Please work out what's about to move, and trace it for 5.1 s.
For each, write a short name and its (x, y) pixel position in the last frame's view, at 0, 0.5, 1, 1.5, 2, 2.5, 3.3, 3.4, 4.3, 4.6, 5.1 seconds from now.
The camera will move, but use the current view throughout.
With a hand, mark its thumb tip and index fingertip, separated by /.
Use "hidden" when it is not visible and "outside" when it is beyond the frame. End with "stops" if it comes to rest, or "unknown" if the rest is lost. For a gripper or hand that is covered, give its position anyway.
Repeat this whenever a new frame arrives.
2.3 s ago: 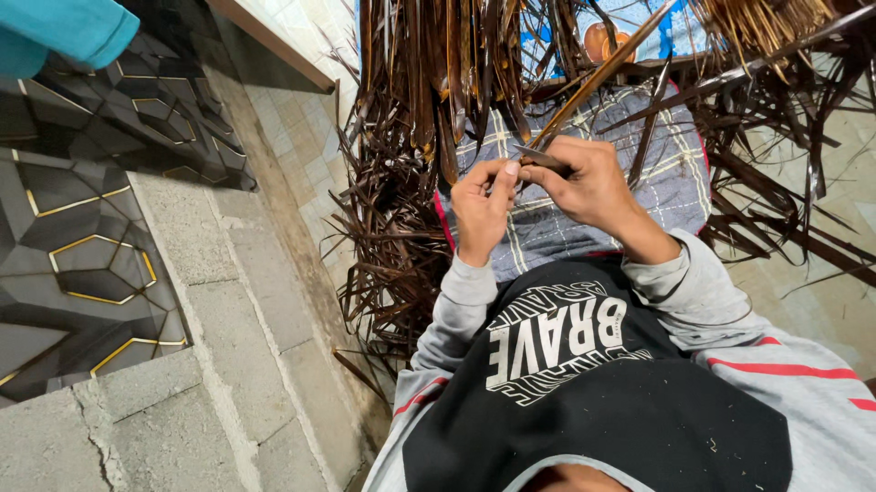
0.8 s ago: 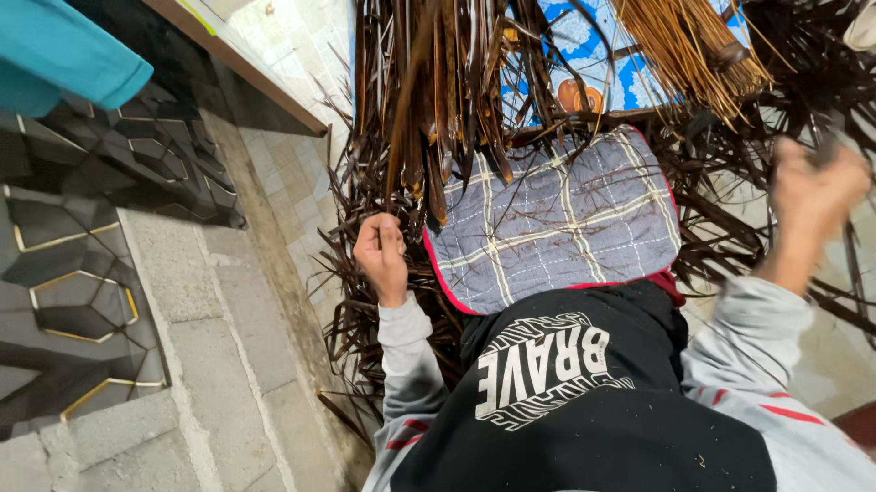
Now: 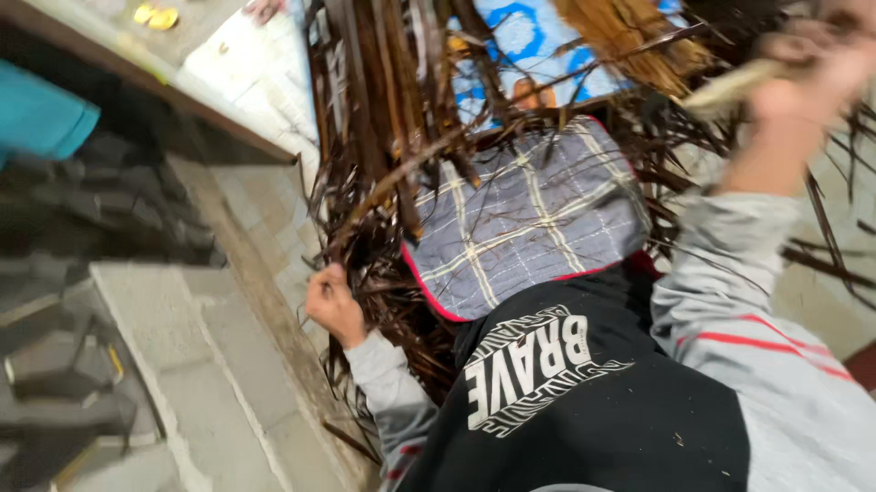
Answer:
small knife with pale handle: (746, 82) (675, 186) (544, 238) (523, 230) (523, 228) (523, 213) (557, 259) (562, 255) (594, 222) (546, 267) (574, 234)
long brown palm leaflet: (418, 161) (344, 145) (514, 106) (555, 118) (606, 129) (556, 124) (560, 136) (551, 128) (565, 138) (552, 140) (578, 128)
left hand: (333, 267)/(341, 270) (358, 233)/(364, 224) (487, 214)/(487, 201) (498, 218)/(501, 208) (499, 224)/(507, 221) (495, 221)/(500, 213) (501, 224)/(501, 216) (501, 226)/(502, 216) (494, 245)/(497, 238) (494, 232)/(497, 230) (485, 249)/(488, 242)
right hand: (811, 13)/(820, 16) (707, 113)/(677, 124) (532, 201)/(520, 188) (519, 236)/(509, 199) (523, 238)/(513, 205) (521, 225)/(515, 195) (526, 229)/(511, 199) (531, 220)/(517, 190) (567, 173)/(558, 143) (516, 242)/(494, 215) (549, 197)/(535, 167)

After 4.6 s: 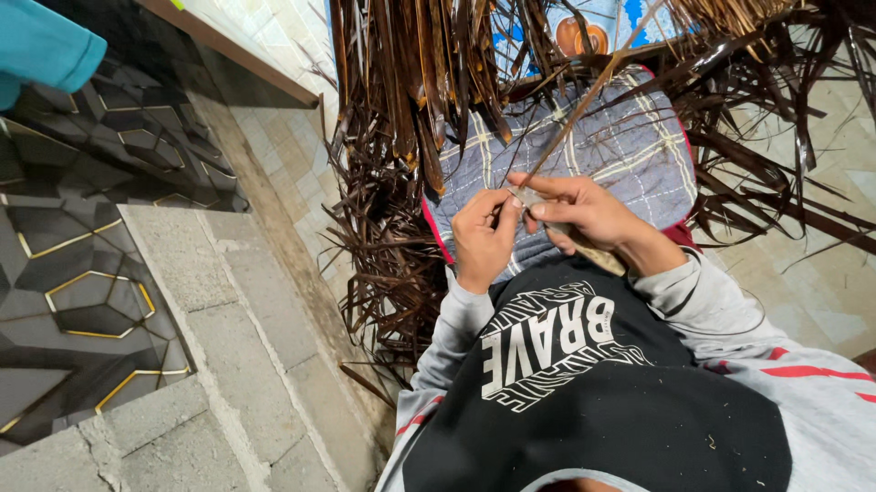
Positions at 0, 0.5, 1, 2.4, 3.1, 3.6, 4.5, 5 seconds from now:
small knife with pale handle: (568, 236) (603, 202) (595, 224) (578, 222) (608, 193) (589, 213) (556, 224) (560, 246)
long brown palm leaflet: (591, 93) (623, 81) (611, 92) (589, 75) (545, 74) (605, 87) (527, 115) (533, 110)
left hand: (515, 195)/(519, 193) (504, 212)/(507, 205) (524, 199)/(530, 195) (510, 201)/(511, 193) (471, 218)/(474, 209) (532, 198)/(531, 189) (500, 192)/(501, 181) (500, 192)/(500, 179)
right hand: (538, 207)/(517, 176) (580, 160)/(568, 124) (564, 186)/(552, 159) (546, 184)/(540, 161) (598, 131)/(585, 107) (568, 155)/(577, 146) (529, 191)/(520, 162) (524, 206)/(507, 167)

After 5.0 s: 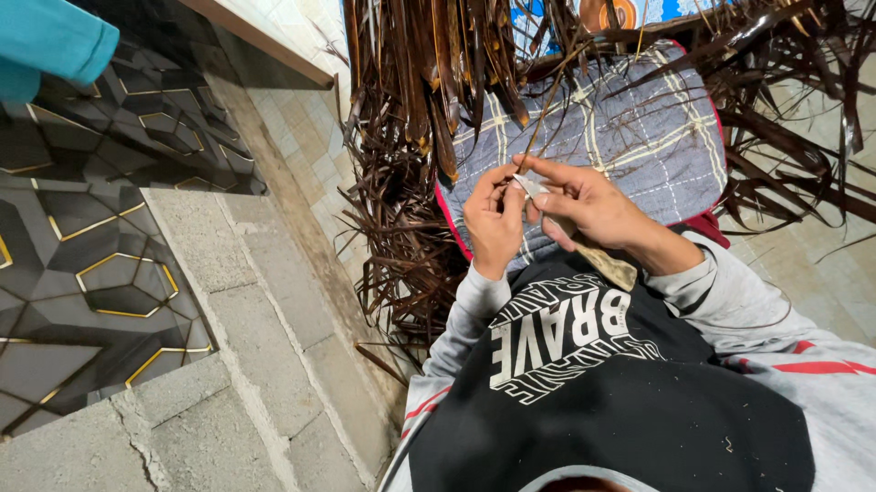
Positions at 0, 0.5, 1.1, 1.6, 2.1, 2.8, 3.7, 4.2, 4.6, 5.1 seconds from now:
small knife with pale handle: (575, 241) (579, 240) (570, 241) (570, 232) (601, 206) (593, 220) (592, 216) (618, 199) (584, 229) (608, 206)
long brown palm leaflet: (550, 96) (573, 98) (585, 94) (582, 90) (597, 87) (580, 92) (597, 77) (617, 71) (615, 68) (629, 64)
left hand: (514, 182)/(514, 168) (517, 179)/(518, 178) (516, 179)/(518, 172) (517, 179)/(517, 173) (513, 188)/(514, 186) (517, 188)/(520, 180) (515, 184)/(515, 176) (504, 207)/(506, 198) (507, 195)/(508, 189) (498, 207)/(500, 200)
right hand: (538, 198)/(521, 157) (540, 191)/(522, 158) (538, 187)/(526, 157) (537, 187)/(520, 156) (566, 151)/(550, 121) (558, 161)/(540, 134) (560, 160)/(546, 127) (591, 127)/(580, 101) (550, 177)/(535, 148) (584, 140)/(576, 110)

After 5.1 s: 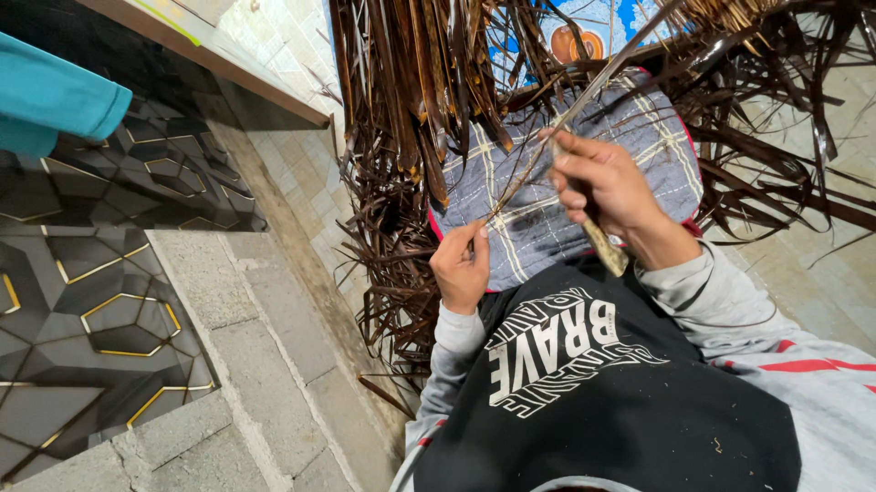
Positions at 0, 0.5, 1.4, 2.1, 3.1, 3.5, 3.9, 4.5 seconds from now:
small knife with pale handle: (586, 219) (602, 205) (583, 225) (595, 215) (579, 238) (589, 221) (575, 239) (596, 217)
long brown palm leaflet: (591, 90) (577, 106) (574, 103) (566, 112) (563, 113) (568, 113) (612, 103) (588, 108)
left hand: (484, 227)/(485, 220) (495, 219)/(500, 214) (481, 222)/(483, 215) (478, 233)/(482, 226) (498, 198)/(501, 189) (490, 205)/(491, 199) (497, 195)/(501, 189) (502, 203)/(505, 199)
right hand: (557, 160)/(547, 133) (562, 153)/(556, 141) (551, 164)/(541, 142) (563, 154)/(551, 125) (542, 185)/(523, 157) (564, 158)/(553, 124) (542, 185)/(522, 155) (567, 157)/(549, 133)

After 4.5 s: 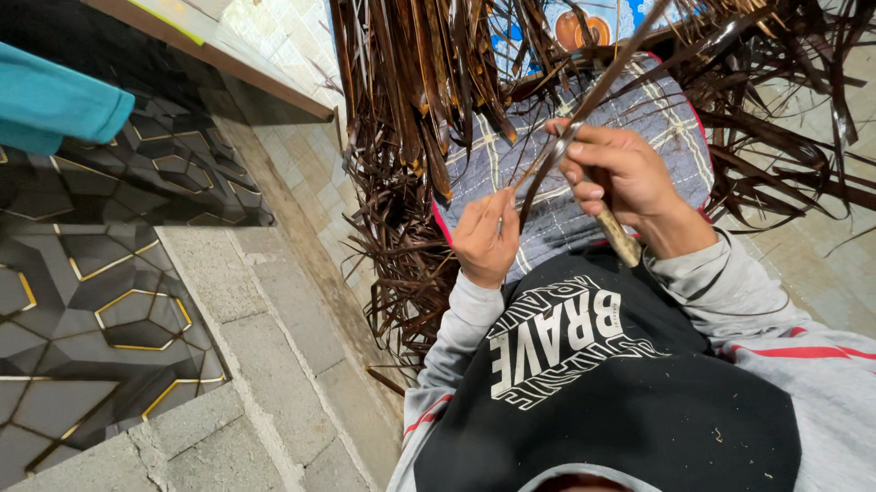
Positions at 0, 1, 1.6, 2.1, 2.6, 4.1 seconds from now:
small knife with pale handle: (602, 210) (606, 219) (638, 195) (755, 157) (663, 190) (617, 209)
long brown palm leaflet: (594, 98) (613, 91) (609, 103) (628, 114) (584, 128) (599, 95)
left hand: (507, 197)/(510, 193) (498, 204)/(501, 200) (477, 217)/(480, 206) (438, 215)/(440, 208) (479, 195)/(478, 189) (511, 218)/(515, 214)
right hand: (573, 150)/(554, 125) (568, 164)/(549, 144) (612, 121)/(593, 94) (827, 28)/(824, 53) (686, 113)/(697, 97) (596, 153)/(582, 116)

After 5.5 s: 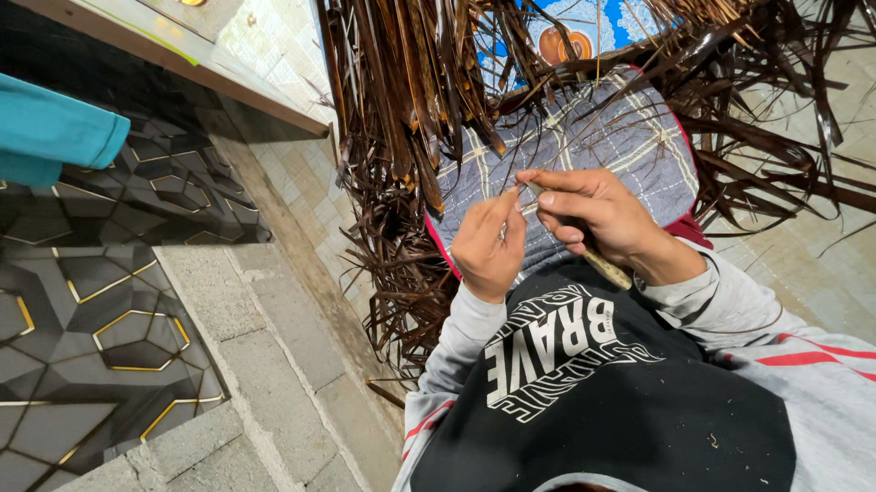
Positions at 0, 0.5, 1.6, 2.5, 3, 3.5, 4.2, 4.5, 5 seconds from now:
small knife with pale handle: (583, 246) (596, 235) (599, 241) (624, 203) (591, 231) (593, 234) (606, 221) (605, 222) (608, 215)
long brown palm leaflet: (582, 116) (583, 116) (574, 136) (597, 112) (574, 124) (571, 130) (565, 126) stops
left hand: (512, 199)/(518, 190) (512, 208)/(517, 202) (495, 215)/(500, 211) (482, 229)/(484, 219) (495, 222)/(500, 218) (496, 222)/(499, 218) (493, 225)/(497, 220) stops
right hand: (547, 199)/(526, 172) (561, 184)/(540, 155) (571, 182)/(552, 149) (607, 132)/(590, 101) (562, 178)/(544, 150) (555, 185)/(538, 159) (571, 168)/(551, 135) (570, 167)/(557, 133) (584, 151)/(568, 121)

